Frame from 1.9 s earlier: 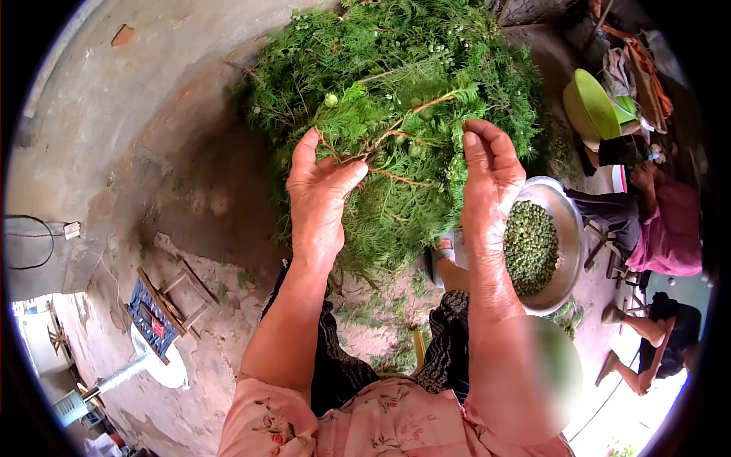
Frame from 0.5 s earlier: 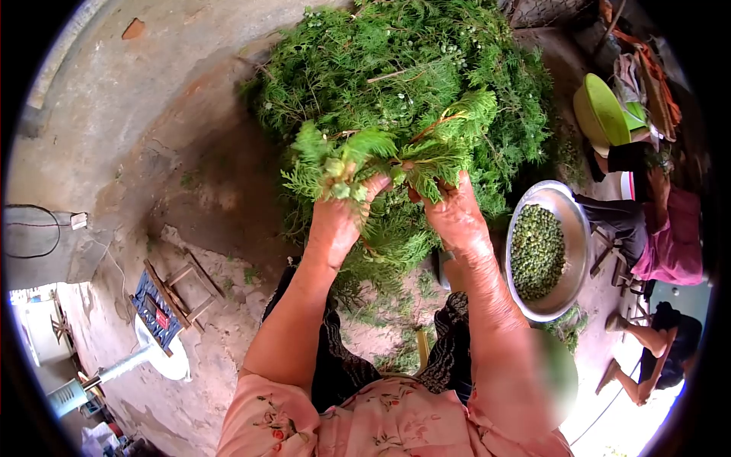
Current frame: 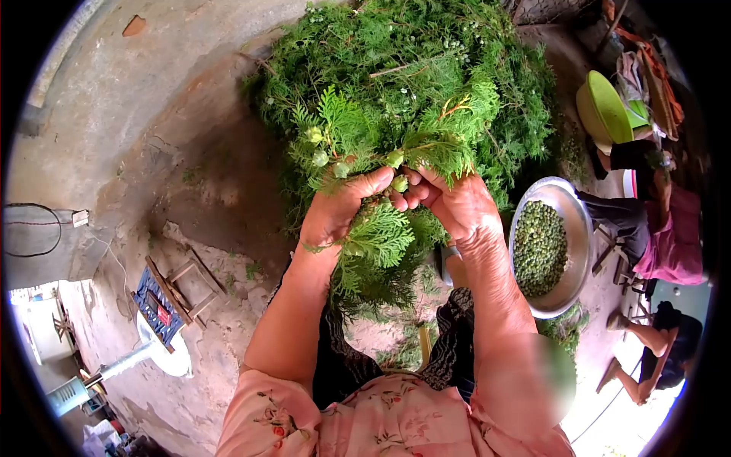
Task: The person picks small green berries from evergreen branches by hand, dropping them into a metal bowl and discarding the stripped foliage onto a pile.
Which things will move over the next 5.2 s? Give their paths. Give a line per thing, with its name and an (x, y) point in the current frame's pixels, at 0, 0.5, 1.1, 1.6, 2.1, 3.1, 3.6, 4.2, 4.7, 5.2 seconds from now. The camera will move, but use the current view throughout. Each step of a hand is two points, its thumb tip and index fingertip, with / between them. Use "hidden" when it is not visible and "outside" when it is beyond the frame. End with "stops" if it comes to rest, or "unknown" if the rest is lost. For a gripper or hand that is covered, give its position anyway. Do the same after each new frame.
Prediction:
evergreen branch with berries: (383, 166) (369, 148) (365, 137) (385, 143) (352, 133) (347, 133) (362, 140) (341, 139) stops
handful of small green berries: hidden (425, 150) hidden hidden hidden hidden (407, 156) (451, 148) (464, 151) (475, 153)
left hand: (390, 169)/(403, 170) (372, 158)/(384, 163) (375, 149)/(389, 161) (377, 153)/(392, 167) (364, 151)/(370, 151) (359, 147)/(366, 147) (371, 156)/(377, 159) (347, 155)/(355, 167) (364, 167)/(368, 172) (375, 178)/(380, 176)
right hand: (422, 162)/(414, 156) (437, 138)/(411, 143) (399, 171)/(402, 157) (398, 172)/(405, 162) (442, 140)/(430, 137) (402, 168)/(405, 137) (405, 160)/(402, 149) (471, 121)/(456, 130) (420, 141)/(411, 148) (479, 124)/(467, 135)

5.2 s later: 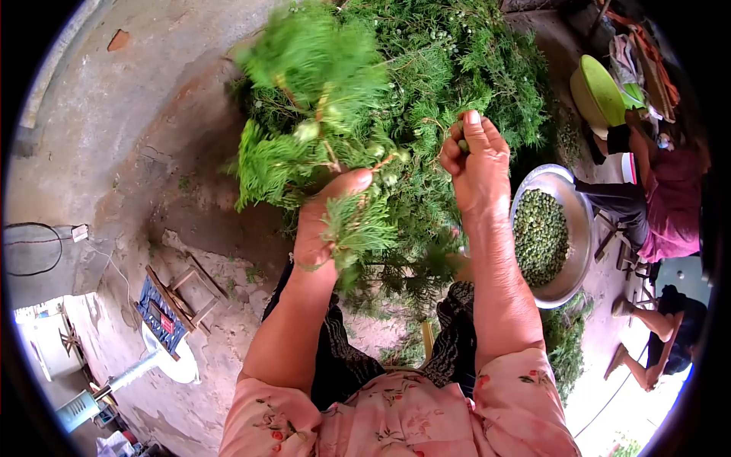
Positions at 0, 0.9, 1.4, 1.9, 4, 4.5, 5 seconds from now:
evergreen branch with berries: (326, 143) (334, 150) (334, 150) (342, 151) (363, 141) (380, 147) (366, 144)
handful of small green berries: (464, 145) (452, 149) (414, 195) (430, 181) hidden hidden hidden
left hand: (359, 177)/(364, 175) (362, 180)/(366, 189) (360, 171)/(377, 174) (376, 170)/(374, 181) (375, 160)/(373, 155) (398, 173)/(397, 166) (381, 157)/(383, 159)
right hand: (466, 114)/(454, 127) (460, 116)/(452, 121) (412, 149)/(390, 155) (423, 136)/(420, 139) (565, 217)/(577, 207) (527, 158)/(514, 152) (395, 199)/(409, 176)

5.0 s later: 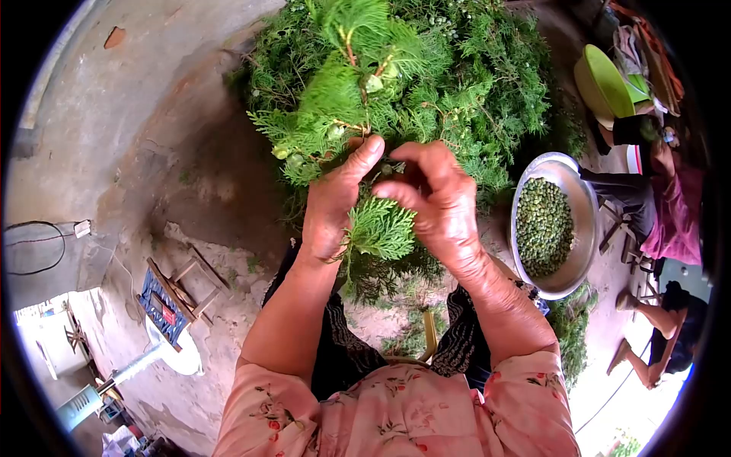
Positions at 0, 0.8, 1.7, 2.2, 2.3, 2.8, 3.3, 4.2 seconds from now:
evergreen branch with berries: (356, 126) (372, 140) (379, 149) (376, 147) (369, 136) (391, 151) (398, 151) (373, 135)
handful of small green berries: hidden hidden hidden (435, 162) (455, 164) hidden hidden hidden
left hand: (372, 139)/(376, 141) (384, 153)/(376, 147) (403, 173)/(410, 170) (376, 158)/(397, 173) (369, 168)/(387, 175) (394, 178)/(406, 176) (393, 167)/(376, 137) (360, 142)/(370, 150)
right hand: (388, 182)/(402, 157) (438, 135)/(433, 125) (415, 146)/(415, 141) (449, 134)/(428, 144) (472, 128)/(455, 151) (429, 134)/(437, 107) (420, 157)/(421, 127) (433, 138)/(428, 146)

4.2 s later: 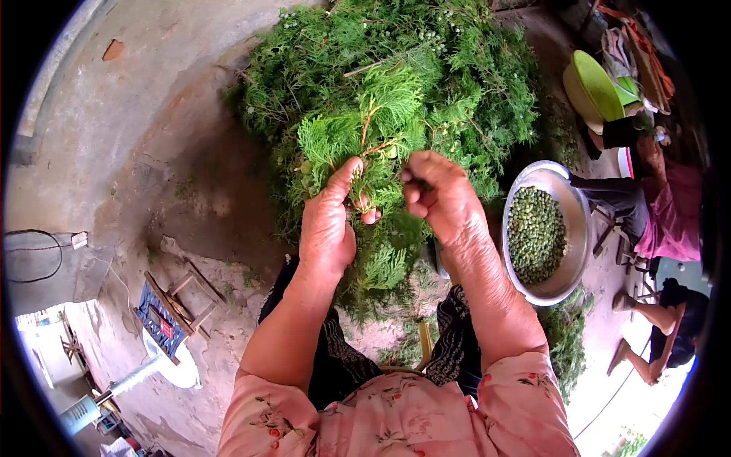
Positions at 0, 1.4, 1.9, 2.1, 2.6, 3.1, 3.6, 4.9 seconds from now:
evergreen branch with berries: (363, 154) (383, 156) (406, 162) (395, 153) (313, 110) (419, 428) (386, 415) (386, 385)
left hand: (351, 162)/(361, 168) (387, 166)/(383, 158) (415, 186)/(410, 187) (399, 183)/(391, 160) (260, 161)/(256, 151) (403, 381)/(412, 364) (412, 399)/(414, 384) (384, 358)/(389, 348)
right hand: (420, 155)/(416, 163) (566, 213)/(567, 204) (553, 155)/(552, 146) (577, 178)/(586, 174) (548, 245)/(552, 233) outside (421, 415)/(425, 403) (404, 381)/(413, 367)

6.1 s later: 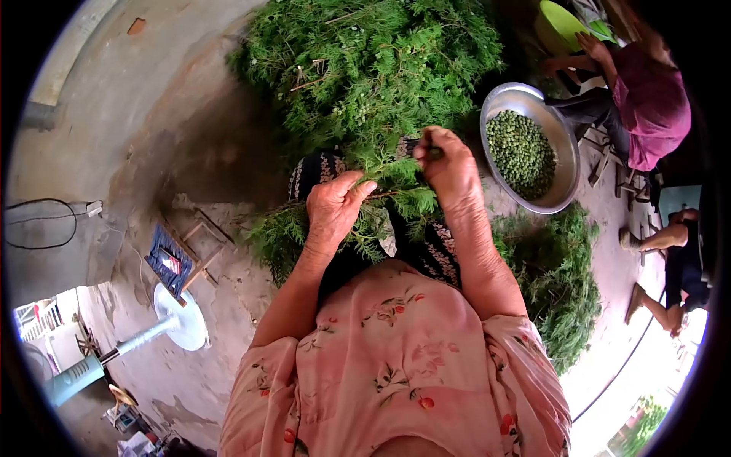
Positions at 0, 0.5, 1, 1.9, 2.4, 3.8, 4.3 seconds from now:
evergreen branch with berries: (371, 194) (361, 197) (359, 191) (355, 173) (365, 172) (359, 189) (353, 190)
left hand: (370, 185)/(361, 175) (359, 170)/(360, 171) (360, 162)/(359, 166) (345, 192)/(341, 183) (346, 196)/(339, 188) (351, 197)/(343, 197) (347, 213)/(333, 186)
right hand: (436, 132)/(428, 132) (517, 128)/(520, 120) (445, 168)/(450, 138) (424, 152)/(428, 134) (338, 209)/(347, 171) (364, 192)/(364, 190) (380, 167)/(377, 174)

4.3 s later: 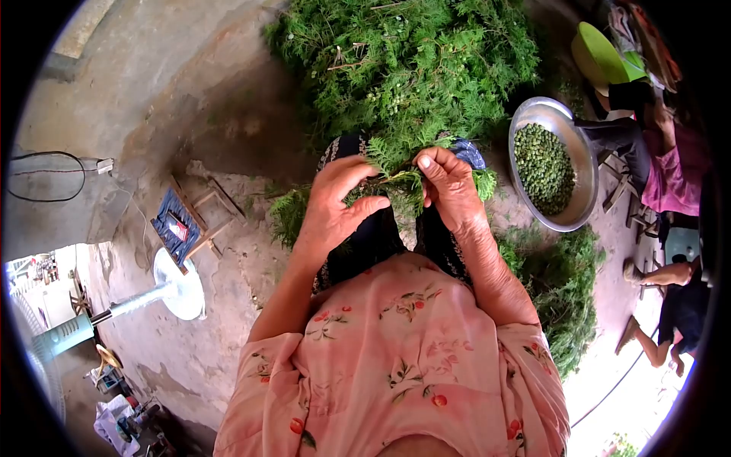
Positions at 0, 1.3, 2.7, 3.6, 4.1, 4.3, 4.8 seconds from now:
evergreen branch with berries: (391, 177) (254, 112) (328, 127) (347, 134) (332, 135) (329, 133) (365, 107)
left hand: (383, 199)/(372, 170) (195, 94)/(204, 92) (302, 128)/(309, 124) (319, 139)/(330, 137) (285, 133)/(299, 128) (288, 132)/(301, 128) (330, 115)/(341, 112)
right hand: (422, 158)/(416, 164) (453, 157)/(446, 152) (397, 209)/(393, 205) (356, 200)/(356, 193) (584, 151)/(591, 137) (556, 145)/(555, 135) (443, 123)/(436, 125)

